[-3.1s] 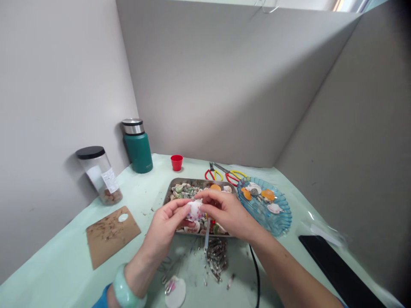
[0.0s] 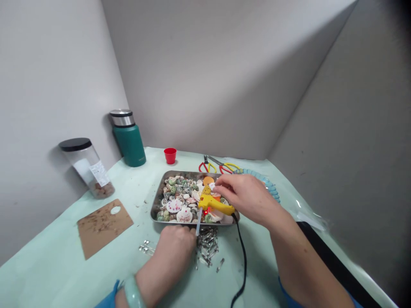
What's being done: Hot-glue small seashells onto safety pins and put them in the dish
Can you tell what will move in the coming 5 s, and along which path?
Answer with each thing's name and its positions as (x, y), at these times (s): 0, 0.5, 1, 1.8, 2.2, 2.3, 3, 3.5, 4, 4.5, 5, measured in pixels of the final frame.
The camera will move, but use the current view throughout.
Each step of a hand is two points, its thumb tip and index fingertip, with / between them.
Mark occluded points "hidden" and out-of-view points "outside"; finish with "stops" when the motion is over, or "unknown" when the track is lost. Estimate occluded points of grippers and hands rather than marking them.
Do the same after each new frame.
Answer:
white scallop shell with pink spots: (174, 206) (174, 206) (178, 199) (180, 185) (183, 185) stops
silver metal pin: hidden hidden hidden (164, 188) (166, 193) (167, 193) (176, 194) (175, 193) (173, 192) (176, 193) (173, 192)
small gray-brown spiral shell: hidden hidden hidden hidden (176, 193) (183, 188) (182, 194) (184, 188) (180, 192) (180, 196) (183, 193)
left hand: (186, 238)/(192, 242) (188, 237)/(192, 239) (174, 250)/(177, 260) (164, 191)/(163, 187) (165, 192)/(167, 188) (165, 192)/(168, 188) (174, 194)/(176, 195) (172, 193)/(176, 192) (170, 191)/(174, 190) (175, 195)/(177, 192) (171, 193)/(172, 192)
right hand: (219, 187)/(218, 191) (187, 205)/(184, 204) (184, 201)/(174, 198) (183, 197)/(182, 198) (182, 198)/(178, 197) (186, 191)/(182, 190) (186, 195)/(184, 199) (187, 187)/(187, 190) (181, 197)/(184, 195) (179, 203)/(183, 200) (185, 193)/(186, 198)

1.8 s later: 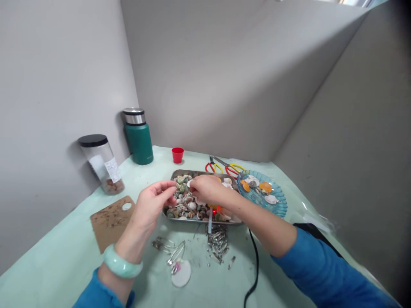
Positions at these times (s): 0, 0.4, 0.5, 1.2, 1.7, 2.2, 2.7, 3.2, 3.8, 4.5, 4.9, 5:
silver metal pin: (178, 186) (180, 191) (181, 190) (190, 192) (189, 191) (187, 190) (190, 191) (187, 190) (191, 192) (193, 194) stops
small gray-brown spiral shell: hidden (186, 191) (194, 187) (197, 192) (199, 186) (195, 190) (193, 194) (197, 191) (194, 195) stops
left hand: (179, 189)/(176, 184) (180, 189)/(180, 186) (180, 189)/(181, 186) (189, 192)/(190, 193) (187, 190)/(189, 190) (186, 189)/(188, 188) (190, 193)/(190, 190) (186, 190)/(186, 189) (189, 193)/(189, 190) (190, 194)/(190, 191) (191, 196)/(191, 194) (192, 196)/(191, 195)
right hand: (194, 195)/(192, 196) (192, 196)/(188, 195) (197, 190)/(192, 189) (201, 193)/(199, 197) (202, 186)/(201, 188) (197, 195)/(199, 193) (193, 201)/(196, 197) (200, 191)/(200, 196) (194, 200)/(198, 202) (196, 202)/(201, 202) (194, 201)/(200, 199) (195, 202)/(201, 199)

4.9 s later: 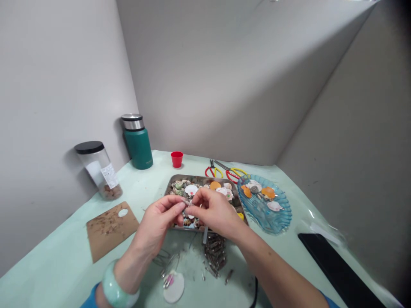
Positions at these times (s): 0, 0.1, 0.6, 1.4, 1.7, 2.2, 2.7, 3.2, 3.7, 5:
silver metal pin: (187, 204) (187, 204) (191, 207) (185, 202) (186, 202) (180, 198) (172, 194) (174, 197) (186, 201) (186, 204)
small gray-brown spiral shell: (190, 204) (190, 205) (194, 205) (188, 204) (188, 204) (191, 200) (178, 199) (187, 193) (189, 201) (188, 203)
left hand: (185, 204)/(185, 202) (185, 205)/(185, 203) (186, 208)/(189, 206) (184, 203)/(186, 199) (184, 203)/(185, 200) (178, 199)/(178, 199) (171, 194)/(171, 194) (172, 197)/(174, 196) (185, 203)/(184, 204) (186, 205)/(185, 205)
right hand: (188, 210)/(195, 207) (189, 210)/(195, 207) (196, 208)/(196, 204) (187, 212)/(194, 210) (187, 212)/(192, 211) (193, 202)/(194, 204) (184, 207)/(183, 208) (189, 195)/(190, 194) (189, 205)/(190, 204) (189, 210)/(187, 206)

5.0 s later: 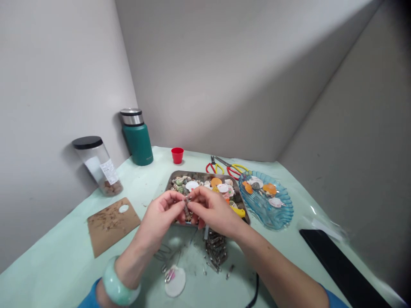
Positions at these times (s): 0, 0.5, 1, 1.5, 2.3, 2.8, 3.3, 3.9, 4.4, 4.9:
silver metal pin: (186, 200) (187, 200) (186, 200) (185, 198) (185, 197) (185, 198) (185, 198) (186, 198) (181, 191) (181, 193)
yellow hot glue gun: (237, 210) (237, 210) (237, 210) (237, 210) (237, 210) (237, 210) (237, 210) (216, 202) (220, 200) (263, 147)
left hand: (187, 201)/(185, 201) (186, 200)/(185, 201) (185, 200)/(187, 196) (184, 199)/(186, 196) (184, 198)/(186, 195) (183, 198)/(182, 197) (185, 200)/(182, 199) (184, 202)/(186, 200) (177, 193)/(175, 189) (179, 194)/(177, 192)
right hand: (190, 206)/(188, 202) (186, 208)/(189, 207) (188, 210)/(189, 210) (188, 207)/(191, 207) (186, 208)/(191, 209) (188, 207)/(190, 211) (199, 204)/(200, 205) (223, 210)/(227, 204) (225, 207)/(230, 205) (248, 160)/(241, 157)

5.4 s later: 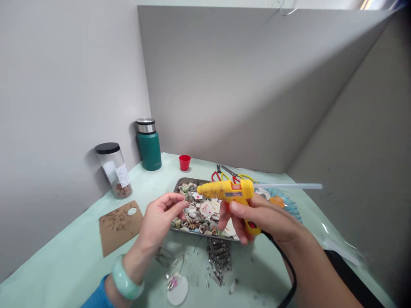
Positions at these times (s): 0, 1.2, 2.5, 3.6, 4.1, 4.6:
yellow hot glue gun: (230, 192) (226, 199) (228, 198) (227, 198) (228, 197) (225, 201)
right hand: (228, 204)/(222, 214) (221, 214)/(229, 229) (222, 213)/(233, 230) (221, 213)/(234, 232) (221, 213)/(236, 234) (222, 215)/(236, 235)

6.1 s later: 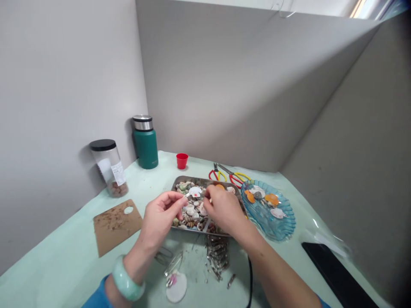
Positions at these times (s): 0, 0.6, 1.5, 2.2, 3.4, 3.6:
small gray-brown spiral shell: (205, 197) (194, 199) (194, 200) stops
right hand: (207, 199)/(206, 199) (200, 203)/(201, 203) (200, 201)/(201, 203) (198, 207)/(199, 206) (197, 209)/(196, 209) (196, 209)/(196, 209)

